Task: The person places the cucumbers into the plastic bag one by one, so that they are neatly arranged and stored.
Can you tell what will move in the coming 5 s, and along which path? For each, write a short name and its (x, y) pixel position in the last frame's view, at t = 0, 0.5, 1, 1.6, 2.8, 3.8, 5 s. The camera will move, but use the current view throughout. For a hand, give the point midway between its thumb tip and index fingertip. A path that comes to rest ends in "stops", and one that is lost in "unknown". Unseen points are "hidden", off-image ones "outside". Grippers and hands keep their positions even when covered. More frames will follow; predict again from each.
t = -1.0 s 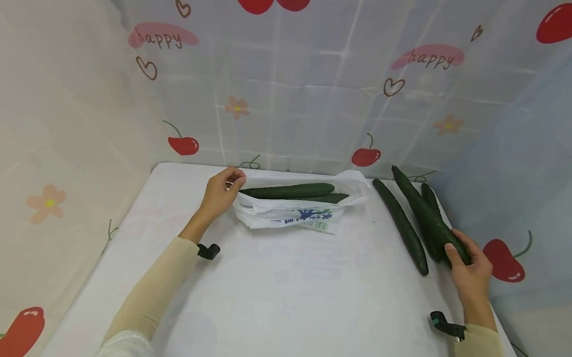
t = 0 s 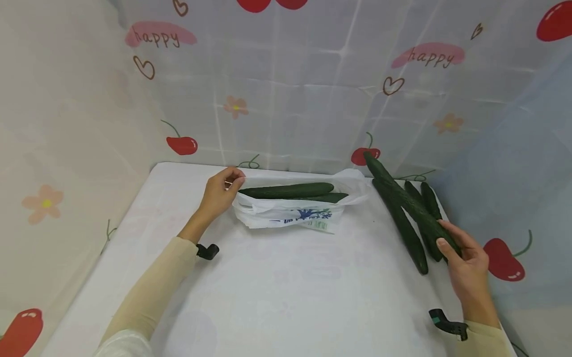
long dark green cucumber: (411, 203) (378, 208) (365, 208) (350, 201) (317, 202) (298, 198) (298, 204)
right hand: (444, 232) (415, 229) (404, 223) (388, 209) (355, 200) (325, 188) (329, 202)

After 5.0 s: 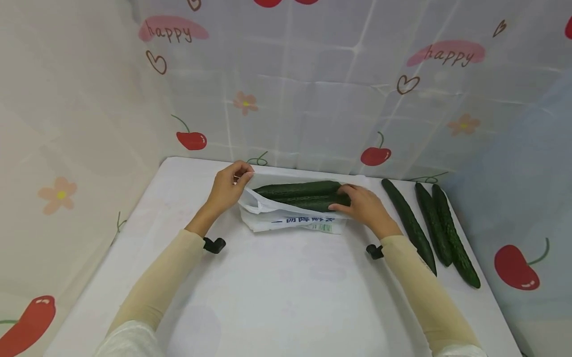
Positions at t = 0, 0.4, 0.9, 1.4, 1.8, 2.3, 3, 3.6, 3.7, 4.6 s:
long dark green cucumber: (411, 224) (411, 224) (411, 224) (411, 224) (411, 224) (411, 224) (413, 226) (415, 225) (415, 225) (425, 211)
right hand: (338, 202) (343, 203) (349, 190) (383, 192) (423, 208) (424, 232) (422, 237) (427, 235) (428, 235) (442, 231)

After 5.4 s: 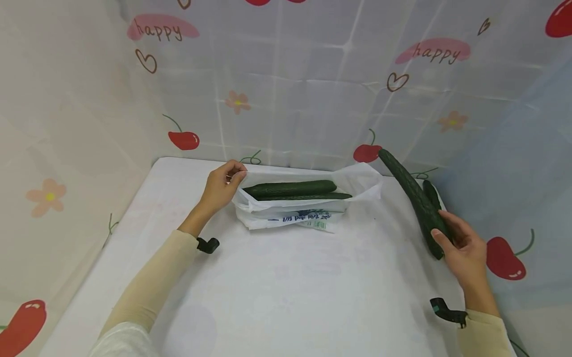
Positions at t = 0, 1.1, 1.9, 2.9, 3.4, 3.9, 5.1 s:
long dark green cucumber: (416, 196) (390, 184) (359, 184) (315, 191) (301, 192) (290, 195) (294, 198)
right hand: (439, 221) (417, 206) (390, 201) (352, 198) (331, 195) (313, 193) (321, 196)

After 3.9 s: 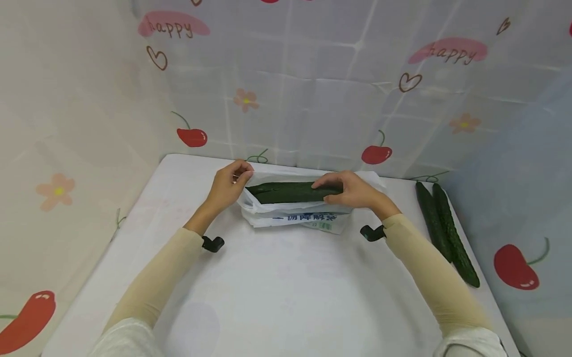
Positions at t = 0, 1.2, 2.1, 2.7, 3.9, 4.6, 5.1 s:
right hand: (321, 194) (329, 197) (427, 207) (446, 237) (440, 239) (456, 235) (459, 234)

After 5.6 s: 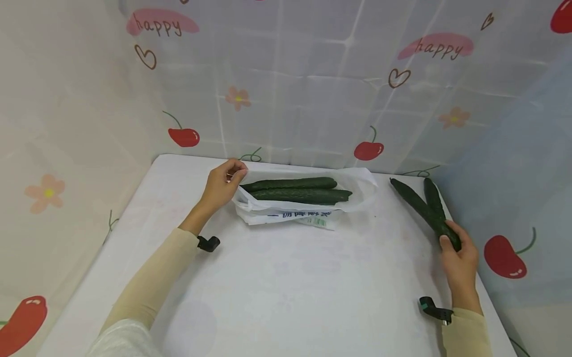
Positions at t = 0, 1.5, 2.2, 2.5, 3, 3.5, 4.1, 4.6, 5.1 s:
dark green cucumber: (427, 212) (412, 184) (381, 180) (363, 179) (340, 179) (318, 182) (297, 184) (290, 182) (288, 184)
right hand: (450, 227) (442, 207) (416, 199) (400, 195) (379, 189) (353, 186) (327, 182) (317, 179) (317, 180)

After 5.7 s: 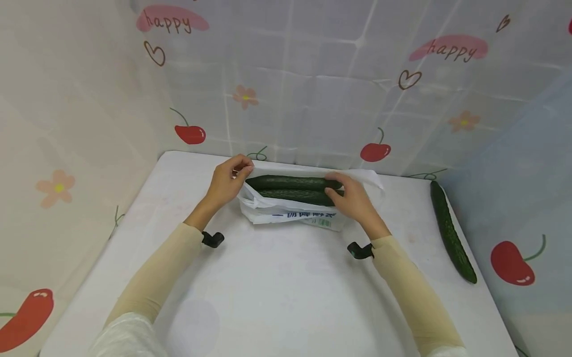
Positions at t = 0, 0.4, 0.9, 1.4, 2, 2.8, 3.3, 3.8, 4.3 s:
bumpy dark green cucumber: (450, 233) (450, 233) (450, 233) (450, 233) (452, 231) (450, 228) (445, 223) (433, 215) (424, 203)
right hand: (329, 183) (351, 186) (422, 200) (461, 235) (460, 241) (461, 239) (454, 235) (443, 228) (435, 218)

